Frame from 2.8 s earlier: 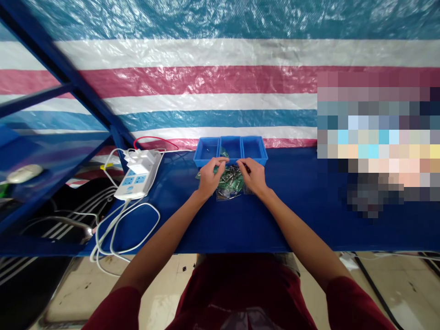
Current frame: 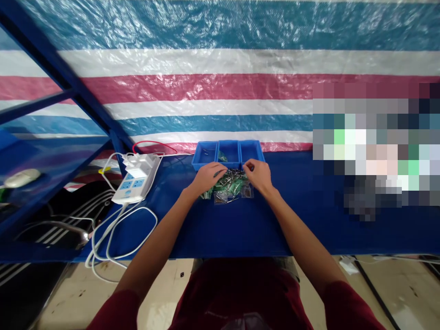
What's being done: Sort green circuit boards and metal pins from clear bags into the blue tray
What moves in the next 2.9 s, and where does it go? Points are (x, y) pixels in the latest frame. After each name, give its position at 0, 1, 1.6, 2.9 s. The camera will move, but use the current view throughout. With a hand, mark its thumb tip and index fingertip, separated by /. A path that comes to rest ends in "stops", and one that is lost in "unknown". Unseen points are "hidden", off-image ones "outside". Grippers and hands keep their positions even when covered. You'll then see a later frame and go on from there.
small clear bag with a brownish part: hidden hidden (253, 167) (229, 172)
left hand: (227, 171)/(230, 172) (226, 175)/(228, 175) (224, 169)/(227, 167) (225, 166)/(219, 160)
right hand: (244, 167)/(243, 170) (249, 184)/(250, 184) (249, 166)/(247, 166) (229, 175)/(226, 169)

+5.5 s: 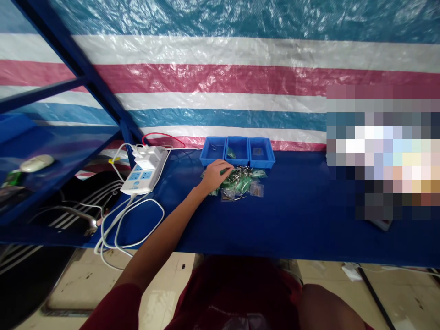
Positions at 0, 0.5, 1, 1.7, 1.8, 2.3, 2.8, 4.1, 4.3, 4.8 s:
left hand: (233, 168)/(234, 170) (227, 159)/(228, 165) (229, 160)/(227, 169) (227, 158)/(228, 163) (230, 161)/(230, 162) (231, 161)/(230, 166) (231, 162)/(231, 164) (233, 165)/(232, 162) (234, 165)/(233, 164) (231, 162)/(232, 163)

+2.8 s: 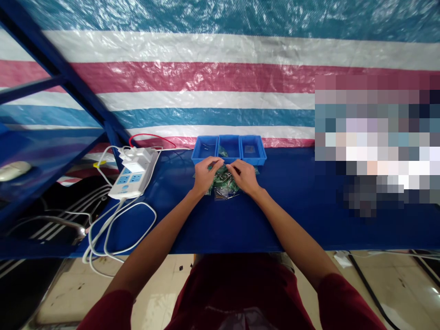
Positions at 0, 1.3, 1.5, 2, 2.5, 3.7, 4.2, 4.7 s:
thin metal pin: hidden (225, 164) (228, 165) (224, 160) (205, 146) hidden hidden hidden
left hand: (223, 161)/(223, 163) (225, 164)/(225, 161) (226, 164)/(225, 163) (223, 162)/(224, 162) (203, 147)/(206, 146) (223, 167)/(223, 168) (224, 156)/(224, 156) (226, 163)/(220, 154)
right hand: (227, 165)/(229, 172) (228, 166)/(226, 167) (231, 162)/(229, 168) (237, 159)/(233, 168) (238, 158)/(234, 167) (236, 159)/(234, 167) (232, 160)/(234, 168) (235, 161)/(230, 154)

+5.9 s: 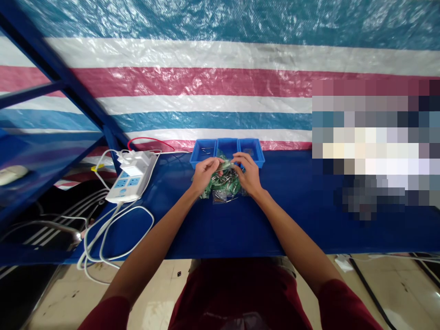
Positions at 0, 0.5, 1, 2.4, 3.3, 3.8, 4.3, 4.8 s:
green circuit board in a clear bag: (226, 164) (226, 164) (232, 147) stops
left hand: (219, 161)/(224, 164) (223, 162)/(221, 164) (218, 150)/(218, 150) (220, 169)/(222, 168) (222, 171)/(225, 165) (222, 169)/(221, 170) (219, 164)/(218, 165) (226, 172)/(222, 170)
right hand: (233, 164)/(229, 164) (234, 163)/(230, 168) (237, 163)/(235, 167) (239, 163)/(238, 167) (233, 170)/(231, 172) stops

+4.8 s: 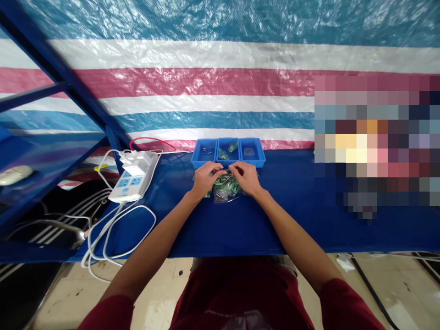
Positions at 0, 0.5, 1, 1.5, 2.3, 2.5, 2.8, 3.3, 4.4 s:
left hand: (227, 172)/(223, 169) (220, 165)/(221, 168) (219, 160)/(218, 158) (218, 166)/(220, 169) (224, 169)/(225, 169) stops
right hand: (230, 166)/(230, 172) (232, 164)/(231, 173) (235, 165)/(234, 171) (227, 181)/(229, 178) (233, 171)/(230, 172) (235, 167)/(231, 168) (231, 165)/(229, 165) stops

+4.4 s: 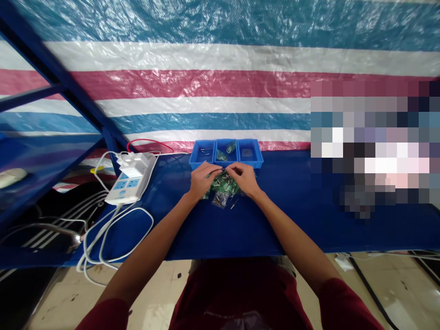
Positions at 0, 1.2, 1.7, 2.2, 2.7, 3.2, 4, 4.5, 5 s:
left hand: (221, 170)/(222, 170) (224, 196)/(223, 173) (223, 194)/(222, 173) (223, 196)/(221, 180) (221, 190)/(218, 189) (219, 179)/(216, 181) (224, 170)/(222, 172) (222, 169)/(222, 171) (221, 165)/(220, 165)
right hand: (228, 168)/(226, 173) (227, 199)/(226, 172) (226, 196)/(226, 171) (228, 195)/(227, 171) (229, 192)/(228, 173) (232, 180)/(230, 170) (228, 167)/(227, 171) (229, 166)/(227, 170) (230, 163)/(228, 171)

